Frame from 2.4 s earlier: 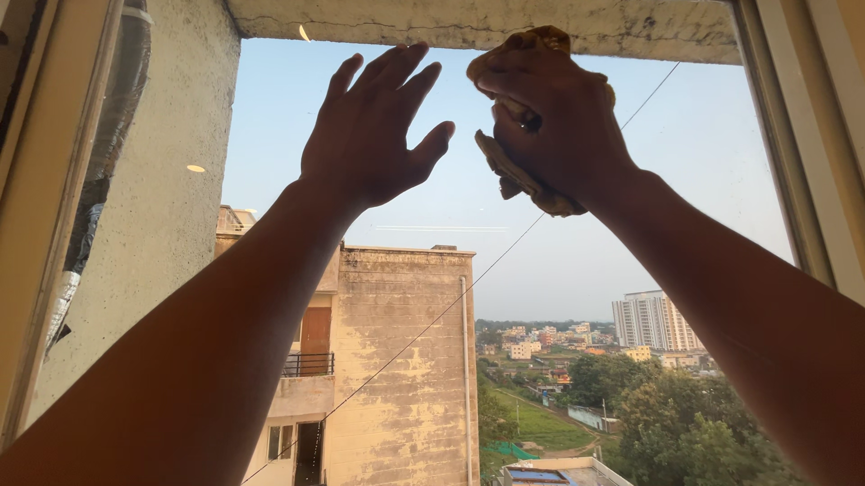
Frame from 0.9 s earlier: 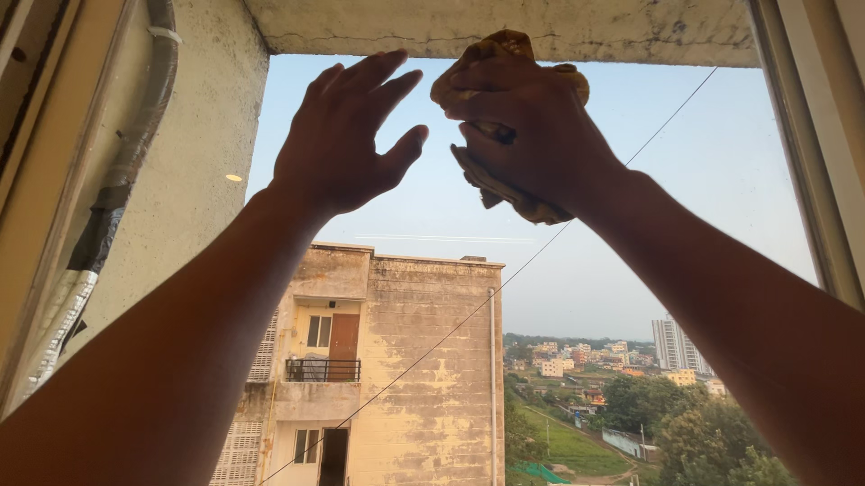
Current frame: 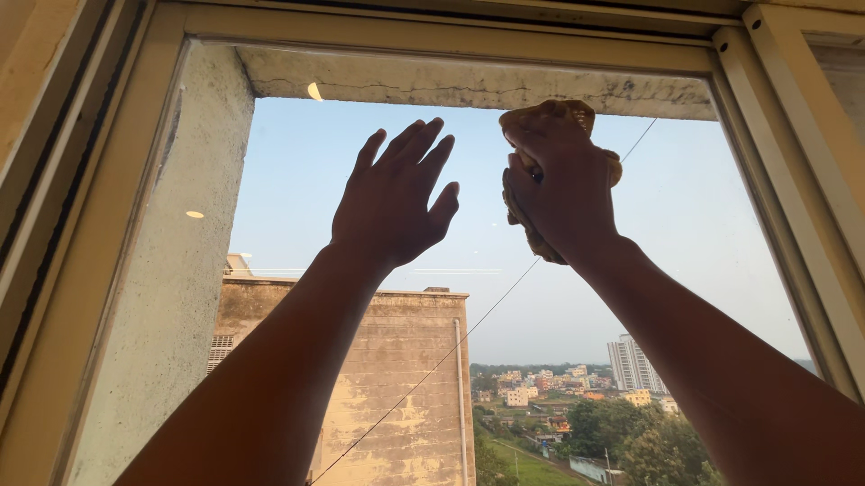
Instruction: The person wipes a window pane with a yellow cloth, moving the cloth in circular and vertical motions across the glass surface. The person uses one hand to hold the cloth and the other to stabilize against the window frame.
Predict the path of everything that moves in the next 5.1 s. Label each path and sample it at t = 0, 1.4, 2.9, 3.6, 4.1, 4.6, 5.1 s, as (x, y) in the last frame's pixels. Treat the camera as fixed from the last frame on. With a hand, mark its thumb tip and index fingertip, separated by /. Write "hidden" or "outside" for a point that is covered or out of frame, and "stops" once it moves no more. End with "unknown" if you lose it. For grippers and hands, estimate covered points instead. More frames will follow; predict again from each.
yellow cloth: (557, 175) (603, 173) (507, 185) (555, 176) (604, 164) (604, 168) (532, 183)
left hand: (452, 188)/(445, 138) (430, 184)/(417, 138) (430, 185)/(417, 139) (428, 181)/(418, 137) (434, 183)/(422, 138) (442, 183)/(428, 139) (439, 188)/(424, 142)
right hand: (511, 162)/(506, 129) (568, 160)/(560, 139) (476, 188)/(458, 168) (522, 176)/(506, 152) (570, 154)/(566, 125) (562, 141)/(568, 120) (486, 171)/(485, 138)

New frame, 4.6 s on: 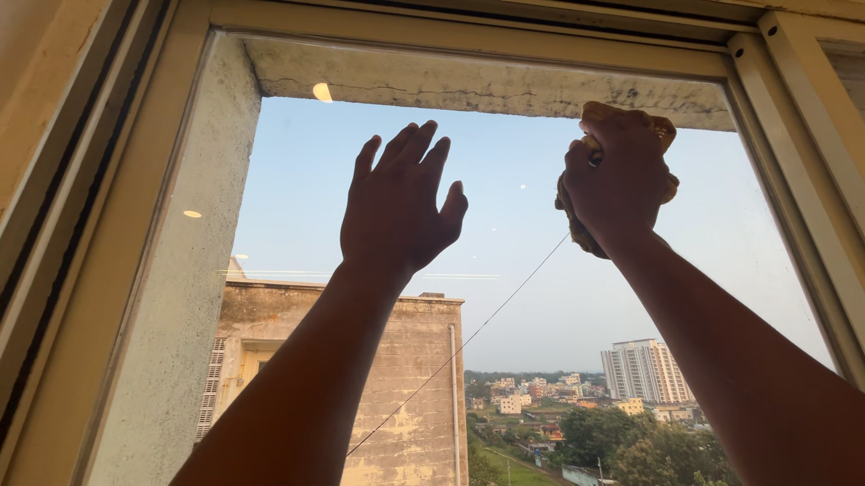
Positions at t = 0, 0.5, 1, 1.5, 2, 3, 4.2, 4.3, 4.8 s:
yellow cloth: (616, 175) (544, 189) (529, 198) (591, 188) (648, 184) (509, 204) (632, 192) (628, 193) (512, 202)
left hand: (453, 187)/(439, 143) (450, 192)/(436, 146) (437, 195)/(425, 149) (436, 198)/(423, 150) (440, 196)/(426, 149) (439, 193)/(428, 149) (430, 196)/(421, 153) stops
right hand: (574, 148)/(581, 126) (498, 177)/(497, 143) (494, 199)/(473, 161) (560, 185)/(542, 154) (610, 159)/(620, 138) (466, 202)/(455, 164) (595, 167)/(592, 145) (589, 159)/(595, 138) (470, 191)/(464, 156)

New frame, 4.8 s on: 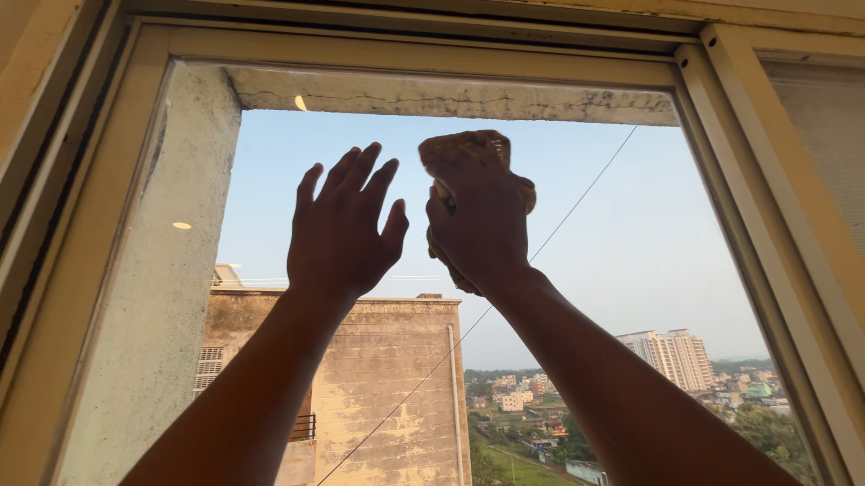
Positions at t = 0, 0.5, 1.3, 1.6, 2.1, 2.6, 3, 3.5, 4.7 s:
yellow cloth: (474, 207) (479, 205) (587, 195) (572, 198) (458, 207) (484, 210) (535, 199) (607, 200) (481, 211)
right hand: (435, 198)/(428, 165) (448, 208)/(427, 187) (561, 180)/(552, 153) (540, 176)/(547, 167) (420, 209)/(414, 173) (455, 209)/(433, 174) (513, 198)/(491, 169) (582, 188)/(576, 157) (441, 206)/(439, 162)

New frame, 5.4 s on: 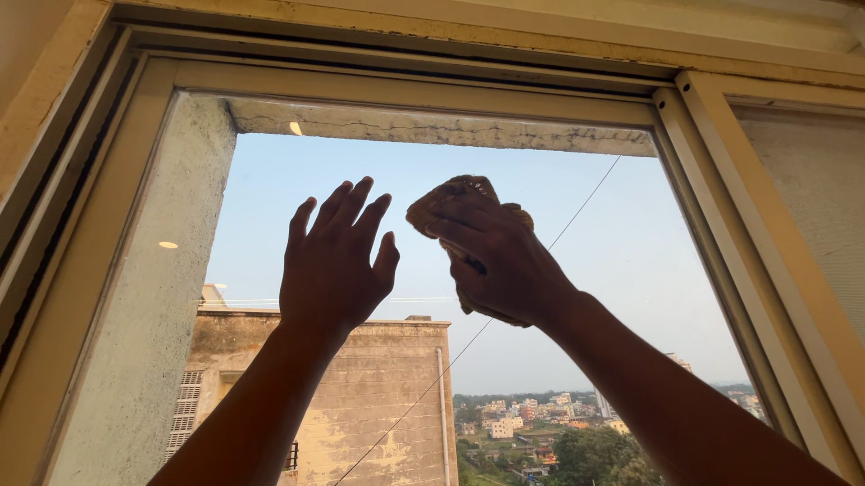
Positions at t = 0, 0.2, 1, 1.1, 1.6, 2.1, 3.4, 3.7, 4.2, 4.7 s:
yellow cloth: (473, 246) (494, 227) (458, 254) (473, 260) (471, 208) (477, 249) (434, 240) (503, 220) (500, 196) (441, 185)
left hand: (387, 238)/(379, 198) (385, 237)/(379, 196) (382, 236)/(374, 196) (381, 236)/(373, 195) (380, 235)/(372, 195) (376, 241)/(368, 201) (333, 245)/(328, 204) (340, 240)/(335, 200) (407, 240)/(393, 196) (328, 208)/(317, 172)
right hand: (455, 255)/(425, 217) (473, 225)/(446, 193) (434, 254)/(407, 222) (453, 256)/(423, 226) (439, 192)/(429, 161) (447, 241)/(424, 215) (405, 241)/(382, 200) (474, 207)/(455, 174) (469, 179)/(461, 147) (405, 168)/(394, 140)

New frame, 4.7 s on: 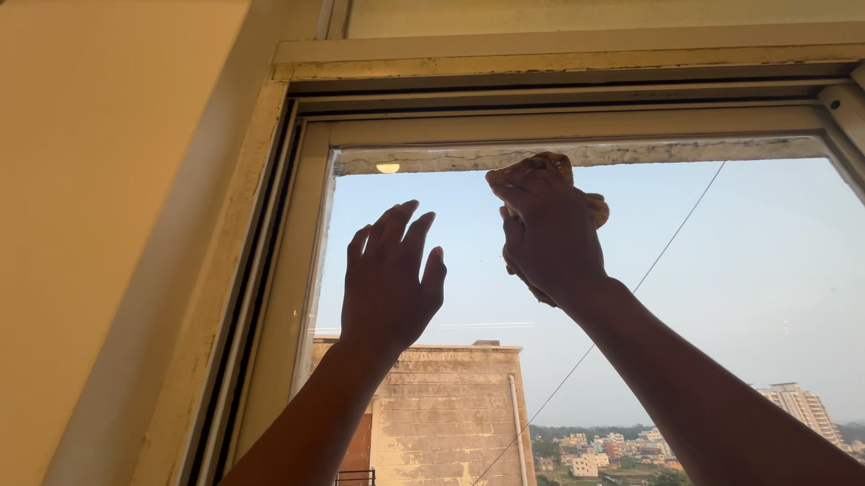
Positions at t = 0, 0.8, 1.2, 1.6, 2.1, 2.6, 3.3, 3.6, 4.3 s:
yellow cloth: (543, 223) (439, 250) (472, 249) (541, 236) (636, 223) (721, 236) (798, 270) (785, 279) (679, 267)
left hand: (435, 251)/(424, 217) (393, 251)/(383, 215) (423, 254)/(413, 211) (481, 245)/(465, 200) (567, 248)/(545, 203) (580, 256)/(560, 215) (583, 269)/(560, 227) (579, 280)/(560, 237) (515, 289)/(503, 245)
right hand: (506, 209)/(494, 182) (407, 253)/(389, 227) (439, 250)/(421, 233) (508, 223)/(486, 202) (609, 207)/(589, 178) (688, 218)/(671, 191) (752, 242)/(743, 220) (740, 254)/(731, 226) (631, 250)/(620, 220)

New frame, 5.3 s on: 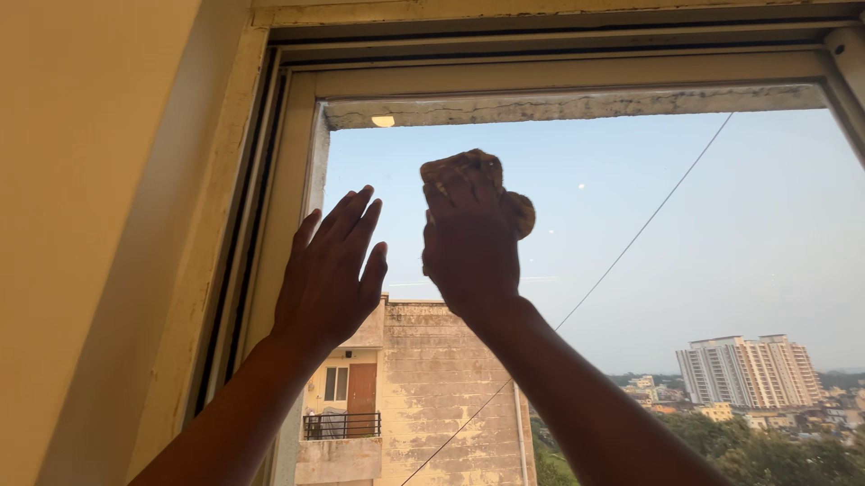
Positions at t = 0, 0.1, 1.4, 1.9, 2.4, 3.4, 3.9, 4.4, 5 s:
yellow cloth: (473, 216) (466, 222) (545, 285) (675, 267) (722, 224) (702, 239) (588, 273) (689, 248) (649, 259)
left hand: (378, 247)/(372, 205) (379, 248)/(370, 205) (469, 273)/(458, 225) (496, 256)/(490, 210) (496, 253)/(487, 209) (488, 256)/(482, 213) (486, 256)/(480, 214) (486, 255)/(482, 213) (476, 255)/(472, 212)
right hand: (431, 218)/(432, 180) (424, 225)/(425, 187) (518, 290)/(493, 248) (643, 253)/(618, 228) (668, 204)/(669, 164) (657, 220)/(649, 184) (553, 271)/(535, 247) (643, 223)/(647, 190) (612, 252)/(588, 233)

